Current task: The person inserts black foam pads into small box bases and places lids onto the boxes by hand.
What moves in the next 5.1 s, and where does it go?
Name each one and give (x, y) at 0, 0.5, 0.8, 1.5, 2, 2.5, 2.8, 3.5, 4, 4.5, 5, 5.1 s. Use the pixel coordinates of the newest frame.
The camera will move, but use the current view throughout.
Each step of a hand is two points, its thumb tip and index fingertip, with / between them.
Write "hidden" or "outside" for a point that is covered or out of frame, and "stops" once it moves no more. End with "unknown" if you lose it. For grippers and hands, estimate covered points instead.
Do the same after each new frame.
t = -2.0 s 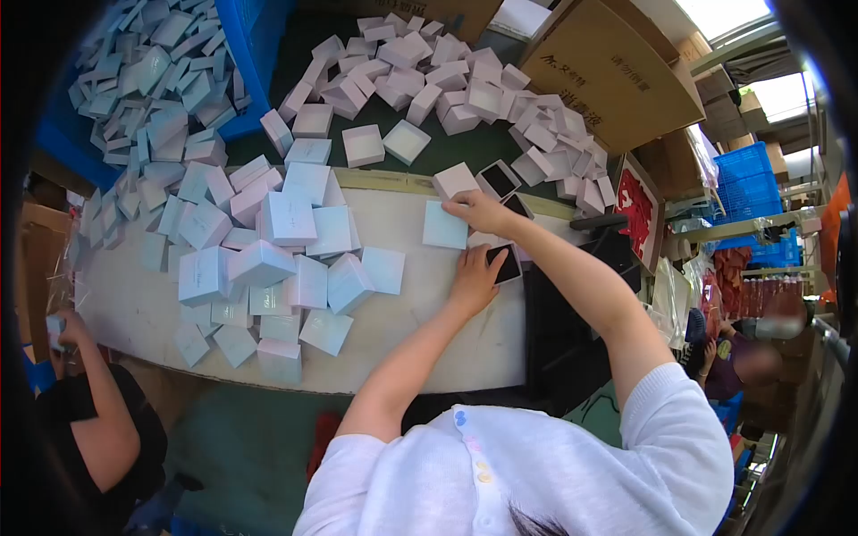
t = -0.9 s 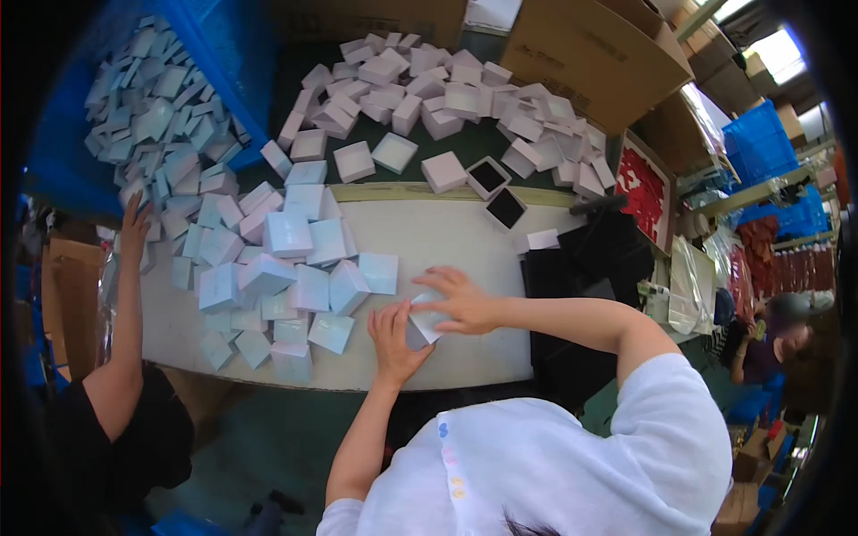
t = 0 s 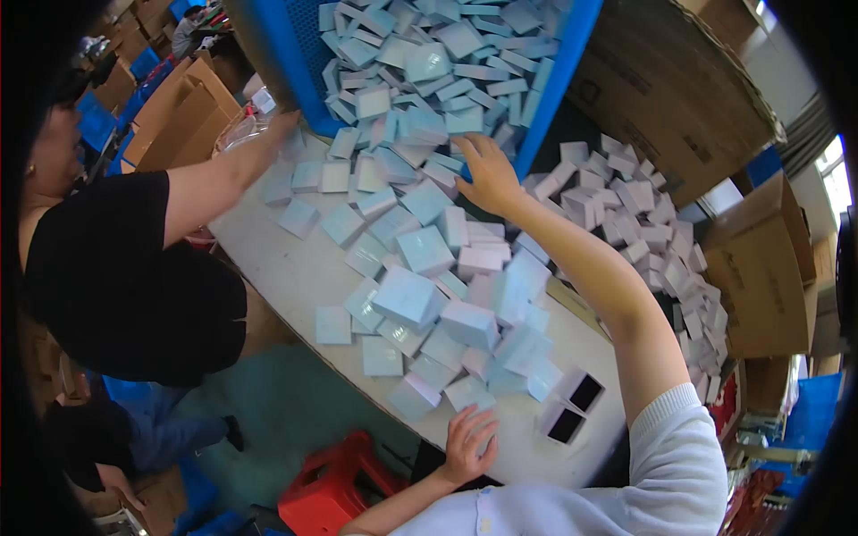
pink box base with black pad: (564, 425) (564, 425) (573, 417) (523, 434) (534, 449) (534, 449) (533, 443) (512, 440) (514, 440) hidden hidden hidden
pink box base with black pad: (585, 391) (585, 391) (585, 391) (585, 391) (585, 391) (585, 391) (585, 391) (585, 391) (585, 391) (588, 396) (548, 430) (540, 432)
light blue box lid: hidden (531, 188) (623, 320) (594, 381) (591, 387) (592, 384) (580, 436) (528, 438) (533, 432) hidden hidden hidden
light blue box lid: hidden hidden hidden (605, 386) (610, 382) (628, 380) (592, 368) (592, 368) (592, 368) (614, 358) (598, 399) (564, 436)
left hand: (494, 437)/(495, 422) (513, 424)/(517, 409) (563, 461)/(582, 441) (520, 451)/(516, 424) (566, 405)/(570, 385) (578, 394)/(578, 368) (530, 449)/(533, 424) (513, 450)/(518, 417) (519, 451)/(523, 421) (579, 440)/(594, 413) (539, 448)/(547, 417) (539, 447)/(548, 410)
right hand: (458, 179)/(455, 143) (549, 187)/(553, 160) (622, 323)/(627, 295) (596, 401)/(611, 370) (619, 385)/(598, 372) (644, 375)/(622, 369) (574, 447)/(584, 419) (527, 457)/(520, 436) (548, 439)/(548, 419) (609, 358)/(614, 355) (582, 416)/(600, 382) (560, 445)/(562, 418)

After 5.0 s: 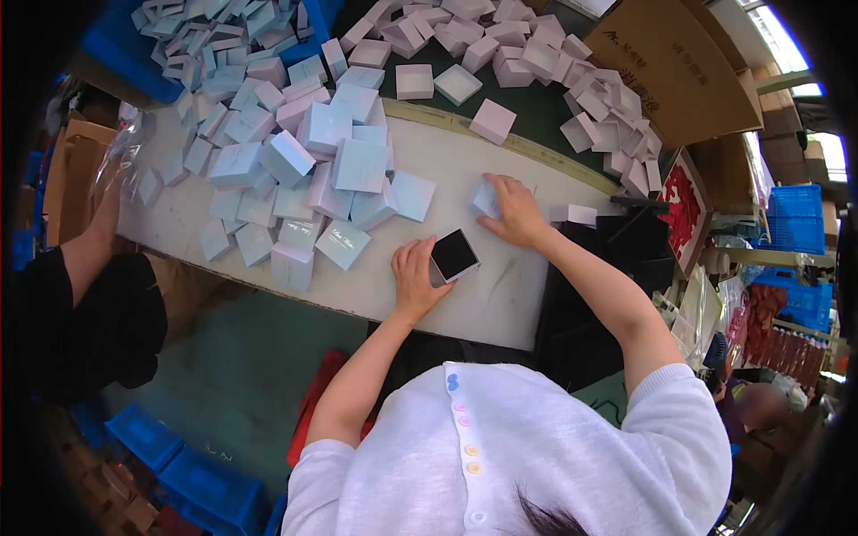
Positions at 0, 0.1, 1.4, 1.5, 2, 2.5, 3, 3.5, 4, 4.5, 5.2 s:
light blue box lid: (488, 198) (457, 249) hidden hidden hidden hidden hidden hidden hidden hidden hidden
pink box base: (492, 121) (492, 121) (492, 121) (492, 121) (492, 121) (492, 121) (492, 121) (492, 121) (493, 112) (496, 193) (449, 223)
pink box base: (414, 80) (414, 80) (414, 80) (414, 80) (414, 80) (414, 80) (414, 80) (414, 80) (414, 80) (414, 80) (432, 78)
stack of black foam pads: hidden hidden hidden (672, 210) (674, 229) (682, 165) (565, 117) (538, 165) (539, 130) stops
black foam pad: hidden hidden hidden hidden hidden hidden hidden hidden (541, 216) (497, 199) (447, 224)
black foam pad: hidden hidden hidden hidden hidden hidden hidden hidden hidden (548, 158) (576, 173)
left hand: (451, 279)/(431, 235) (451, 277)/(429, 227) (447, 135)/(447, 102) (531, 178)/(535, 151) (648, 243)/(662, 202) (653, 168)/(645, 138) (524, 133)/(503, 115) (506, 166)/(487, 152) (501, 131)/(492, 89) (495, 218)/(495, 156) (425, 70)/(423, 59)
right hand: (483, 227)/(485, 181) (467, 266)/(447, 229) (571, 271)/(592, 252) (620, 270)/(645, 260) (620, 248)/(645, 234) (622, 248)/(643, 232) (522, 170)/(556, 139) (525, 217)/(529, 205) (560, 208)/(564, 195) (556, 161)/(555, 159) (590, 183)/(588, 182)

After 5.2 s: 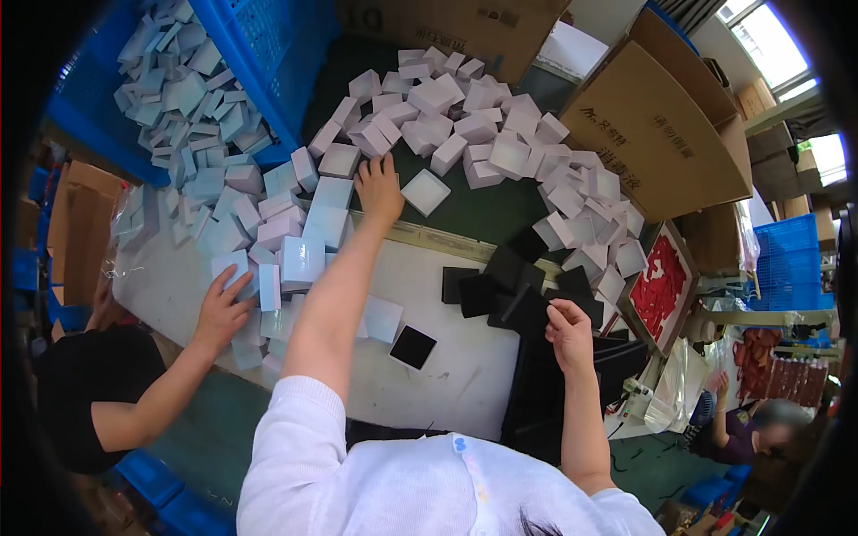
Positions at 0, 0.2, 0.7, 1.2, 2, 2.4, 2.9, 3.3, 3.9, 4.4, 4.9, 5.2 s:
light blue lid with white interior: (425, 192) (425, 192) (425, 192) (425, 192) (425, 192) (425, 192) (425, 192) (425, 237) (436, 264) (425, 281) (420, 291) (419, 276)
pink box base: (397, 194) (402, 194) (450, 281) (422, 288) (422, 288) (422, 288) (422, 288) (422, 288) (416, 288) (411, 287) stops
pink box base: hidden hidden hidden hidden (459, 288) (456, 318) (469, 389) stops
black foam pad: (528, 311) (514, 282) (450, 281) (422, 288) (422, 288) (422, 288) (422, 288) (422, 288) hidden hidden hidden hidden
black foam pad: hidden hidden hidden (482, 298) (482, 284) (459, 318) hidden hidden hidden hidden hidden hidden
left hand: (391, 182)/(388, 171) (386, 183)/(388, 169) (437, 266)/(447, 251) (429, 256)/(412, 229) (474, 308)/(473, 246) (464, 318)/(449, 275) (419, 217)/(416, 198) (422, 227)/(417, 215) (426, 287)/(406, 242) (416, 304)/(404, 254) (414, 304)/(414, 255) (415, 298)/(411, 258)
right hand: (548, 308)/(547, 305) (536, 283)/(535, 279) (465, 257)/(467, 252) (479, 323)/(475, 284) (473, 307)/(476, 267) (473, 301)/(474, 283) (468, 249)/(464, 231) (442, 232)/(436, 229) (430, 293)/(441, 231) (429, 300)/(411, 266) (425, 304)/(413, 272) (417, 283)/(421, 235)

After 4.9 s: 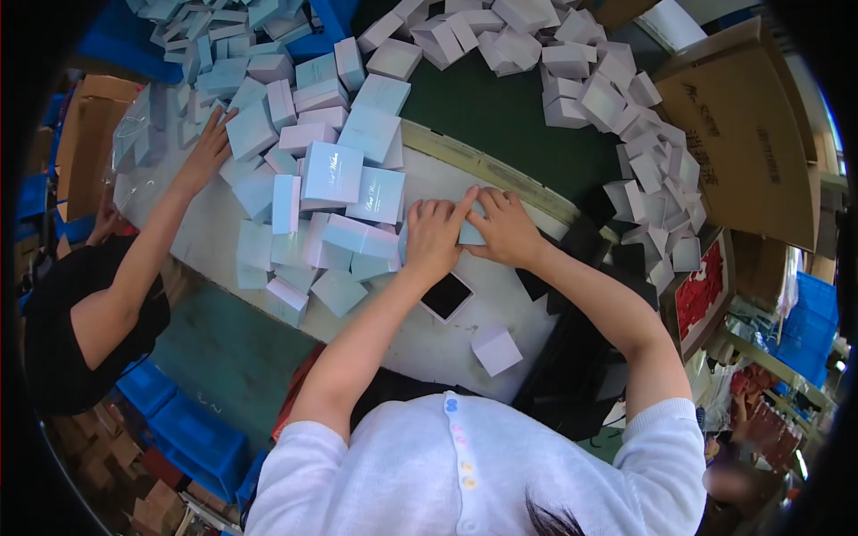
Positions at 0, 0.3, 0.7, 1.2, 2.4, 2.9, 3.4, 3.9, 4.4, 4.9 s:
light blue lid with white interior: (469, 230) (479, 217) (456, 224) (426, 234) stops
pink box base: hidden hidden (491, 207) (421, 163) stops
pink box base: hidden hidden hidden hidden (502, 277) (510, 255) (505, 244) stops
pink box base: hidden hidden hidden hidden (559, 132) (559, 132) (555, 121) (551, 245) (561, 269) (514, 285)
black foam pad: hidden hidden (522, 264) (561, 263) (502, 277) (510, 255) (505, 244) stops
black foam pad: hidden hidden hidden hidden hidden (550, 249) (584, 227) (585, 250) (563, 269) (514, 285)
black foam pad: hidden hidden hidden hidden hidden hidden (610, 238) (620, 250) (610, 251) (597, 192)
left hand: (458, 243)/(474, 188) (467, 242)/(476, 194) (482, 243)/(495, 214) (541, 144)/(544, 105) (511, 258)/(474, 205) (504, 249)/(513, 188) (568, 140)/(556, 139) (530, 269)/(575, 215) (541, 296)/(575, 256) (505, 310)/(531, 288)
right hand: (471, 246)/(465, 207) (478, 226)/(493, 168) (513, 301)/(520, 246) (541, 280)/(561, 245) (508, 271)/(518, 218) (580, 242)/(597, 216) (622, 238)/(641, 222) (635, 251)/(650, 229) (621, 254)/(641, 236) (610, 185)/(615, 178)

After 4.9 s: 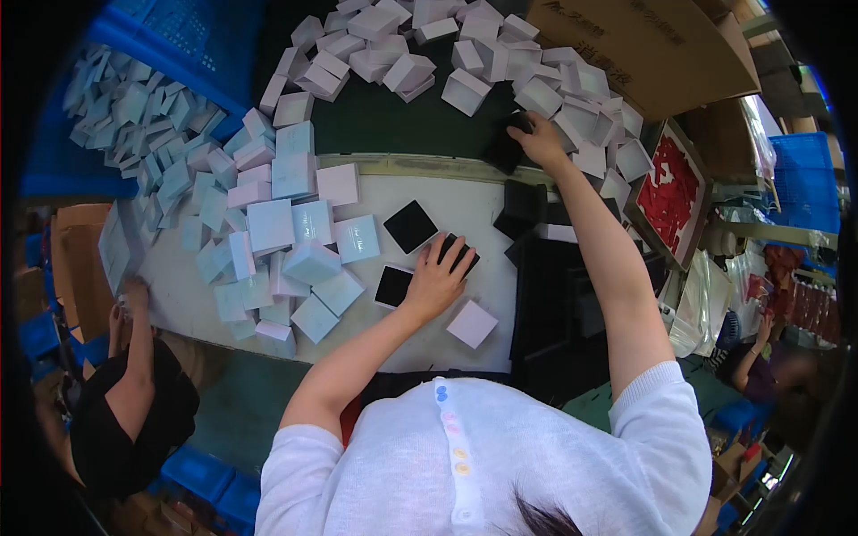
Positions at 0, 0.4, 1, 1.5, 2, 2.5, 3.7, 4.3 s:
pink box base: hidden (481, 131) (438, 224) (420, 224) (430, 243) stops
pink box base: hidden hidden hidden hidden (413, 72) (442, 178) (404, 209) hidden
pink box base: hidden hidden hidden hidden hidden (412, 89) (417, 120) (446, 186)
black foam pad: (509, 141) (509, 122) (481, 213) (420, 224) (430, 243) stops
black foam pad: hidden (436, 140) (436, 140) (436, 140) (436, 145) (453, 167) (403, 205) hidden
black foam pad: hidden hidden hidden hidden hidden hidden (530, 151) (446, 186)
left hand: (461, 281)/(473, 251) (455, 286)/(458, 254) (428, 217)/(425, 198) (424, 209)/(404, 202) (418, 60)/(395, 69) (434, 205)/(441, 132) (398, 140)/(394, 95) (459, 195)/(438, 159)
right hand: (511, 128)/(517, 120) (513, 113)/(507, 111) (476, 206)/(478, 184) (436, 206)/(430, 178) (440, 164)/(445, 131) (469, 198)/(445, 168) (538, 155)/(545, 132) (493, 161)/(498, 127)

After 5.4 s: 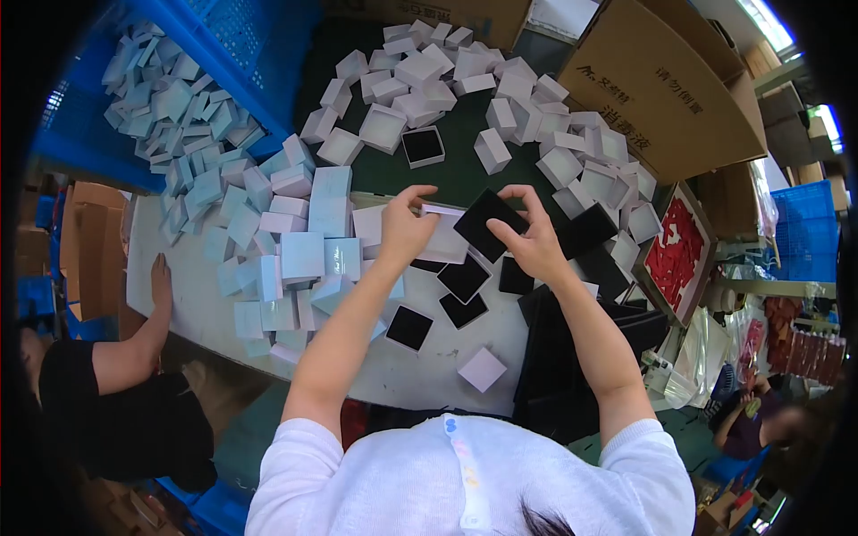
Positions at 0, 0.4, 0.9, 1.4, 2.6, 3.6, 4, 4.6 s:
pink box base: (444, 234) (485, 247) (477, 266) (477, 266) (477, 266) (477, 266) (477, 266) hidden
pink box base: (492, 150) (492, 150) (492, 150) (495, 207) (436, 292) (436, 292) (436, 292) hidden
pink box base: (341, 147) (341, 147) (341, 147) (341, 147) hidden (446, 229) (464, 289) (464, 289)
black foam pad: (489, 224) (486, 249) (477, 266) (477, 266) (477, 266) (477, 266) (477, 266) hidden
black foam pad: (516, 276) (514, 275) (511, 275) (534, 219) (435, 292) (435, 292) (435, 292) hidden
black foam pad: (587, 230) (587, 230) (587, 230) (587, 230) (551, 228) (446, 229) (464, 289) (464, 289)
black foam pad: hidden hidden hidden hidden hidden (514, 229) (520, 259) (476, 248)
left hand: (433, 210)/(437, 194) (478, 217)/(480, 215) (479, 196)/(480, 151) (483, 188)/(486, 168) (340, 164)/(330, 155) (447, 214)/(439, 200) (381, 116)/(356, 95) (448, 216)/(472, 214)
right hand: (491, 218)/(494, 194) (497, 213)/(490, 196) (517, 292)/(513, 259) (519, 239)/(538, 196) (552, 248)/(556, 204) (483, 243)/(491, 200) (510, 219)/(503, 223) (473, 206)/(480, 202)

